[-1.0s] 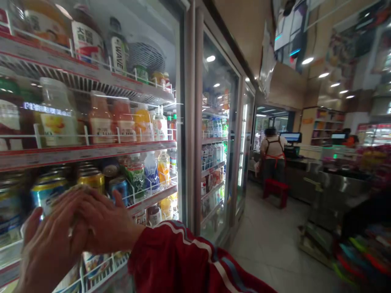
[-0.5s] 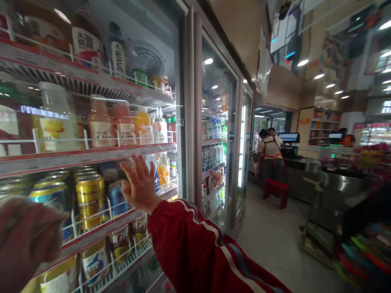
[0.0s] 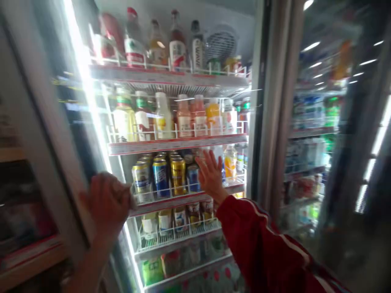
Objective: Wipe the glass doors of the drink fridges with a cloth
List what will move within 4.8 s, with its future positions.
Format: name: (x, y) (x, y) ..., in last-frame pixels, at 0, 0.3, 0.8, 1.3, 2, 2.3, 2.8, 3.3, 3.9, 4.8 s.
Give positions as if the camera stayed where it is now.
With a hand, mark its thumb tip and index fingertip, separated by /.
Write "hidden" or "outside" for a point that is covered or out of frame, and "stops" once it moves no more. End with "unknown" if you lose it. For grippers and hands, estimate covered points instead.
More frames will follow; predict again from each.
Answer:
crumpled beige cloth: (145, 187) (136, 185) (128, 179) (143, 174) (160, 170) (162, 166) (171, 196) (220, 253) (170, 286) (167, 292)
right hand: (199, 170)/(194, 158) (198, 171)/(194, 159) (198, 173)/(195, 160) (198, 173)/(194, 161) (199, 174)/(194, 161) (187, 198)/(179, 187) (206, 189)/(201, 182) (172, 269)/(165, 250) outside/(173, 262) outside/(166, 278)

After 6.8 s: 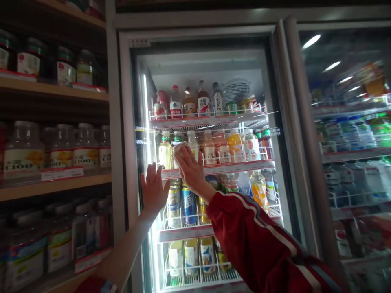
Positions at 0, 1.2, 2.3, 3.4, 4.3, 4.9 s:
crumpled beige cloth: (181, 153) (184, 139) (215, 127) (265, 136) (287, 159) (268, 164)
left hand: (169, 179)/(161, 166) (163, 182)/(153, 167) (173, 155)/(163, 141) (188, 146)/(182, 133) (238, 163)/(236, 148) (249, 175)/(251, 161)
right hand: (180, 167)/(174, 155) (180, 153)/(175, 144) (209, 136)/(206, 124) (259, 140)/(259, 129) (278, 169)/(276, 156) (265, 176)/(267, 160)

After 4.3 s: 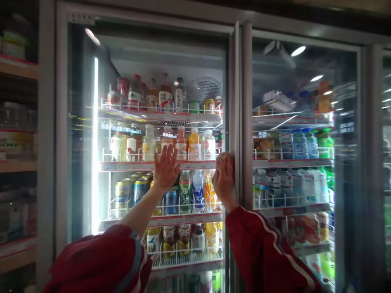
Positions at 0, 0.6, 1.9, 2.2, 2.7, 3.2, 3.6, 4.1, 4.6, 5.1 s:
crumpled beige cloth: (224, 163) (205, 166) (185, 176) (179, 184) (163, 187) (144, 184) (132, 188) (109, 181) (94, 183) (82, 190)
left hand: (179, 163)/(177, 148) (186, 175)/(189, 162) (192, 184)/(190, 172) (183, 192)/(183, 180) (165, 194)/(166, 182) (150, 190)/(148, 177) (139, 192)/(135, 177) (120, 185)/(112, 172) (107, 186)/(95, 173) (93, 191)/(83, 178)
right hand: (215, 171)/(215, 160) (202, 177)/(204, 163) (216, 182)/(218, 167) (195, 181)/(195, 166) (190, 181)/(191, 170) (166, 184)/(164, 174) stops

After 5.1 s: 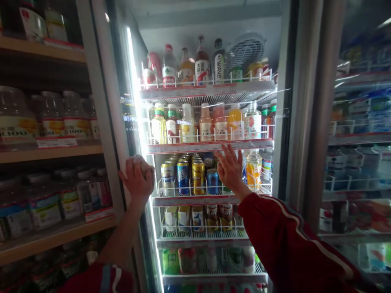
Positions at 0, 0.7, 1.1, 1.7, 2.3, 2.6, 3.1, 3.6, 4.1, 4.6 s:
crumpled beige cloth: (141, 168) (156, 167) (177, 166) (193, 167) (196, 168) (196, 166) (221, 165) (273, 160) (253, 162) (234, 161)
left hand: (149, 170)/(138, 158) (165, 171)/(155, 158) (182, 173)/(177, 159) (197, 174)/(195, 161) (202, 179)/(193, 158) (189, 182)/(185, 166) (191, 177)/(187, 163) stops
right hand: (219, 163)/(215, 154) (219, 163)/(214, 155) (220, 163)/(215, 155) (220, 163)/(215, 156) (202, 174)/(195, 167) (191, 174)/(190, 164) (223, 174)/(220, 163) (261, 166)/(265, 153) (245, 169)/(244, 158) (232, 169)/(228, 158)

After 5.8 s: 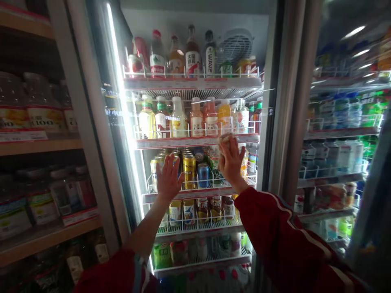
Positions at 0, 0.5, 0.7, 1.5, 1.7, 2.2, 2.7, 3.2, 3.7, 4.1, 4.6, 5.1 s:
crumpled beige cloth: (226, 146) (202, 155) (226, 142) (191, 158) (193, 158) (187, 160) (189, 163) (186, 161) (188, 158) (189, 168) (155, 167) (147, 172)
left hand: (183, 172)/(179, 158) (183, 172)/(180, 158) (183, 172)/(180, 159) (171, 170)/(164, 157) (169, 173)/(165, 159) (169, 173)/(164, 159) (170, 175)/(165, 161) (170, 175)/(165, 161) (171, 175)/(165, 161) (189, 172)/(186, 157) (168, 171)/(160, 158) (160, 176)/(152, 163)
right hand: (221, 154)/(219, 143) (203, 163)/(197, 153) (218, 152)/(217, 139) (195, 166)/(188, 155) (195, 167)/(188, 158) (190, 172)/(182, 164) (192, 175)/(184, 165) (188, 173)/(180, 164) (190, 169)/(183, 158) (196, 172)/(195, 152) (201, 165)/(198, 152) (199, 165)/(196, 154)

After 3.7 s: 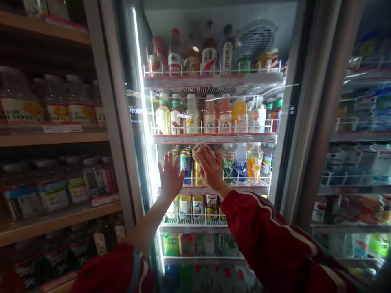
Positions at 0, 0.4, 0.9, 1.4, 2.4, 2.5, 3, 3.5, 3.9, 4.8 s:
crumpled beige cloth: (200, 155) (201, 164) (169, 161) (162, 165) (173, 170) (168, 167) (183, 165) (195, 161) (203, 162) (207, 164)
left hand: (183, 170)/(178, 156) (201, 168)/(199, 153) (181, 165)/(174, 153) (173, 170)/(166, 157) (180, 176)/(178, 164) (177, 174)/(173, 162) (189, 173)/(188, 160) (200, 168)/(198, 153) (206, 171)/(206, 157) (191, 167)/(190, 153)
right hand: (201, 165)/(195, 154) (207, 169)/(208, 148) (213, 162)/(210, 149) (211, 162)/(208, 151) (212, 161)/(208, 152) (212, 161)/(208, 152) (212, 162)/(208, 152) (213, 162)/(209, 152) (213, 162)/(210, 152) (204, 169)/(202, 158)

